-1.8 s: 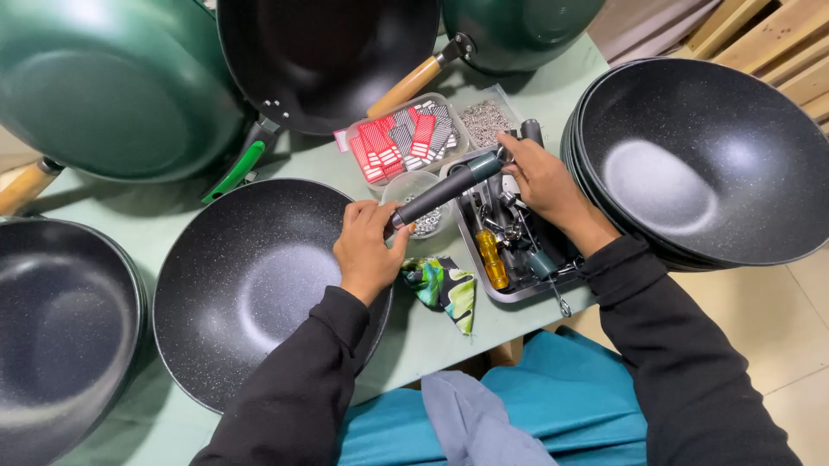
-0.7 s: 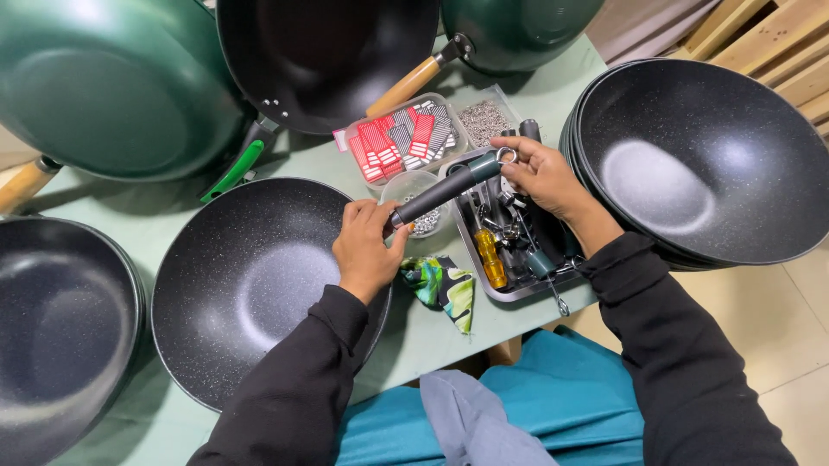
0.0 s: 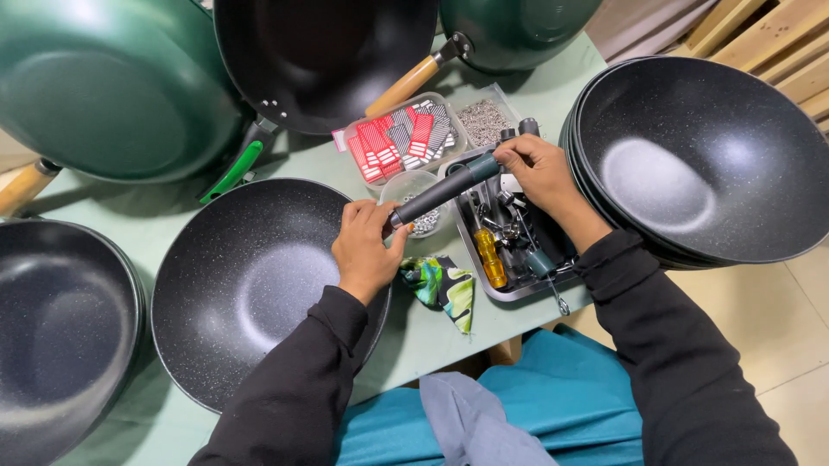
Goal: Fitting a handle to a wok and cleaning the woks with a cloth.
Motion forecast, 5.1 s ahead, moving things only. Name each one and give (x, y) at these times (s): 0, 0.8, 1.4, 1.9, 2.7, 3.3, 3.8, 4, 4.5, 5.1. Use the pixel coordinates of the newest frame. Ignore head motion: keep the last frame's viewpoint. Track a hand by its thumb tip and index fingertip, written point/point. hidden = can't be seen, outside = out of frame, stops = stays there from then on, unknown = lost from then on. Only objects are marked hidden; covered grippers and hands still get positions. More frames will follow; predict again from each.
right hand: (498, 147)/(493, 151) (505, 152)/(493, 156) (504, 167)/(495, 146) (503, 157)/(496, 139) (501, 164)/(493, 140) (498, 154)/(492, 144) (504, 148)/(496, 160) (497, 149)/(492, 154) (505, 151)/(496, 161) (502, 162)/(496, 152)

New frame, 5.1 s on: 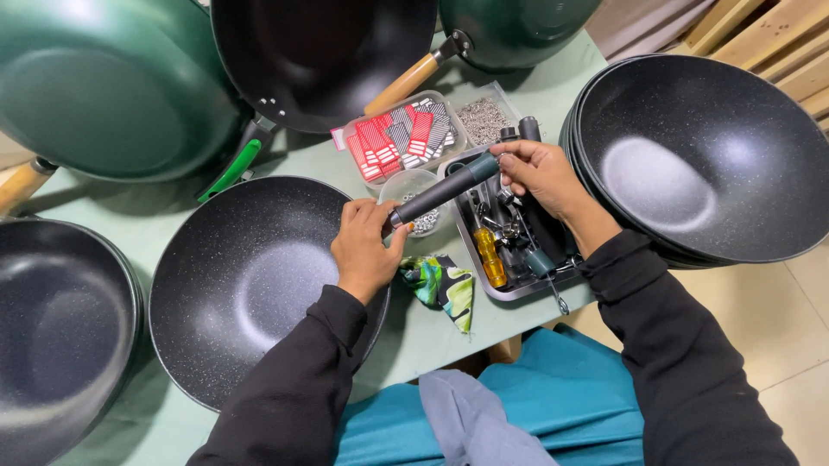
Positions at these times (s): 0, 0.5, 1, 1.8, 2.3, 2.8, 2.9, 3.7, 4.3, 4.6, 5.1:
black speckled wok: (266, 294) (264, 295) (264, 295) (262, 293) (262, 293) (264, 290) (264, 291) (261, 286) (260, 281) stops
gray and teal wok handle with ring screw: (446, 190) (446, 192) (447, 193) (448, 196) (448, 197) (447, 200) (446, 200) (453, 217) (458, 243) (467, 242) (467, 242)
left hand: (408, 227)/(396, 208) (408, 229)/(396, 210) (410, 230)/(398, 210) (409, 231)/(397, 211) (410, 233)/(398, 213) (410, 235)/(397, 215) (409, 236)/(397, 215) (411, 246)/(400, 225) (417, 265)/(407, 243) (420, 210)/(410, 214) (461, 102)/(464, 105)
right hand: (501, 160)/(495, 151) (496, 145)/(503, 167) (498, 146)/(503, 170) (500, 151)/(504, 172) (500, 153)/(504, 176) (517, 146)/(507, 174) (528, 143)/(514, 168) (513, 178)/(521, 196) (513, 206)/(519, 221) (505, 128)/(508, 144) (480, 91)/(477, 91)

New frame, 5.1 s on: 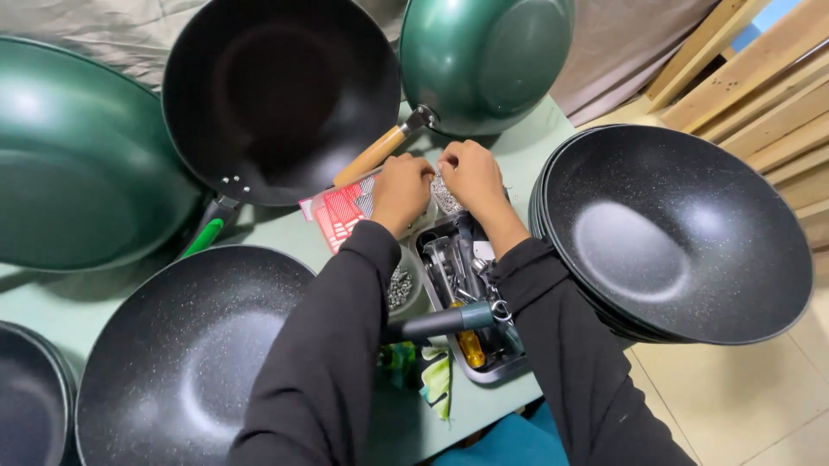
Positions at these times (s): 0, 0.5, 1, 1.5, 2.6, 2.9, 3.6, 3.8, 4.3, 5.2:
clear bag of metal ball chains: (444, 194) (441, 195) (447, 201) (451, 187) (447, 196) (461, 174) stops
short metal ball chain: hidden hidden hidden hidden (416, 164) (413, 163) hidden hidden hidden (397, 174)
left hand: (427, 176)/(430, 178) (431, 198)/(432, 195) (431, 189)/(437, 178) (437, 160)/(438, 150) (409, 158)/(415, 153) (409, 162)/(413, 155) (395, 200)/(385, 188) (396, 202)/(383, 189) (391, 195)/(383, 185) (387, 191)/(386, 180)
right hand: (445, 165)/(442, 165) (446, 189)/(445, 190) (445, 171)/(448, 180) (439, 145)/(438, 146) (423, 168)/(419, 157) (420, 166)/(417, 160) (401, 189)/(401, 187) (403, 186)/(404, 185) (401, 187)/(400, 183) (404, 179)/(403, 175)

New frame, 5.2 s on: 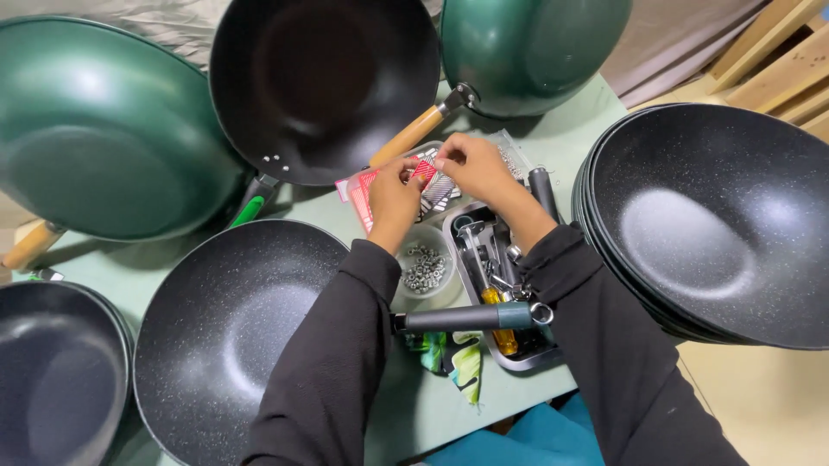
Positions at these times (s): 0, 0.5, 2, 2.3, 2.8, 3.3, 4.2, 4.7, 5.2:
short metal ball chain: (433, 160) (433, 167) (565, 298) (584, 309) (573, 313) (548, 306) (528, 287) (528, 287) (541, 294)
red striped tag: (424, 172) (414, 186) (447, 227) (479, 243) (506, 275) (541, 302) (536, 292) stops
left hand: (421, 178)/(420, 166) (422, 192)/(420, 185) (442, 227)/(448, 215) (489, 247)/(494, 246) (527, 286)/(530, 274) (566, 322)/(565, 306) (542, 294)/(552, 287) (540, 291)/(552, 287) (550, 303)/(553, 294)
right hand: (439, 166)/(439, 162) (447, 165)/(445, 157) (598, 297)/(590, 292) (593, 303)/(592, 301) (585, 306)/(588, 305) (578, 306)/(580, 303) (558, 336)/(527, 265) (576, 328)/(570, 298) (589, 348)/(563, 346)

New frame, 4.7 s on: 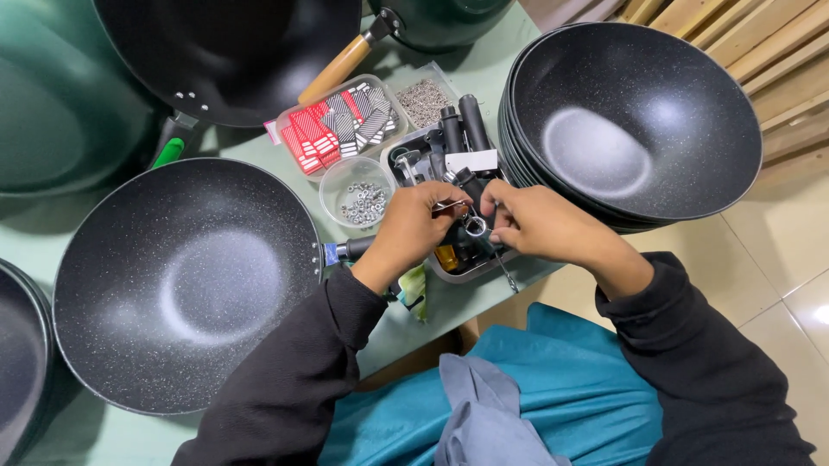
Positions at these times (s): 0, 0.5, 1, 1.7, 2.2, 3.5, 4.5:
short metal ball chain: (451, 205) (460, 207) (462, 206) (461, 207) (465, 207) stops
red striped tag: (457, 207) (454, 209) (454, 209) (454, 205) (462, 189) (471, 201) (465, 203)
right hand: (495, 238)/(489, 213) (503, 247)/(481, 248) (495, 237)/(484, 239) (482, 230)/(473, 227) (474, 221)/(470, 214) (472, 212)/(474, 202) (469, 211)/(475, 199)

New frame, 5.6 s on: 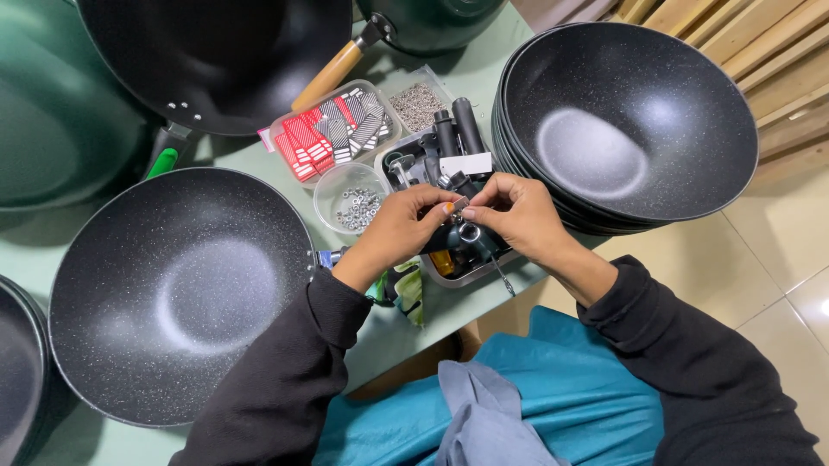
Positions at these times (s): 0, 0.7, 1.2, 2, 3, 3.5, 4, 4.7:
short metal ball chain: (457, 216) (459, 216) (459, 216) (467, 213) (476, 225) (475, 227) (476, 220) (474, 213)
red striped tag: (459, 206) (460, 204) (462, 209) (463, 220) (472, 246) (475, 247) (478, 248) (487, 250)
left hand: (452, 202)/(463, 197) (454, 193)/(468, 197) (455, 202)/(465, 200) (460, 209)/(459, 215) (465, 234)/(464, 231) (464, 238)/(463, 233) (471, 226)/(469, 231) (471, 220)/(471, 222)
right hand: (464, 213)/(470, 204) (463, 215)/(469, 206) (464, 214)/(470, 205) (471, 217)/(471, 208) (482, 216)/(483, 208) (477, 216)/(477, 210) (477, 211)/(475, 205) (474, 206)/(472, 196)

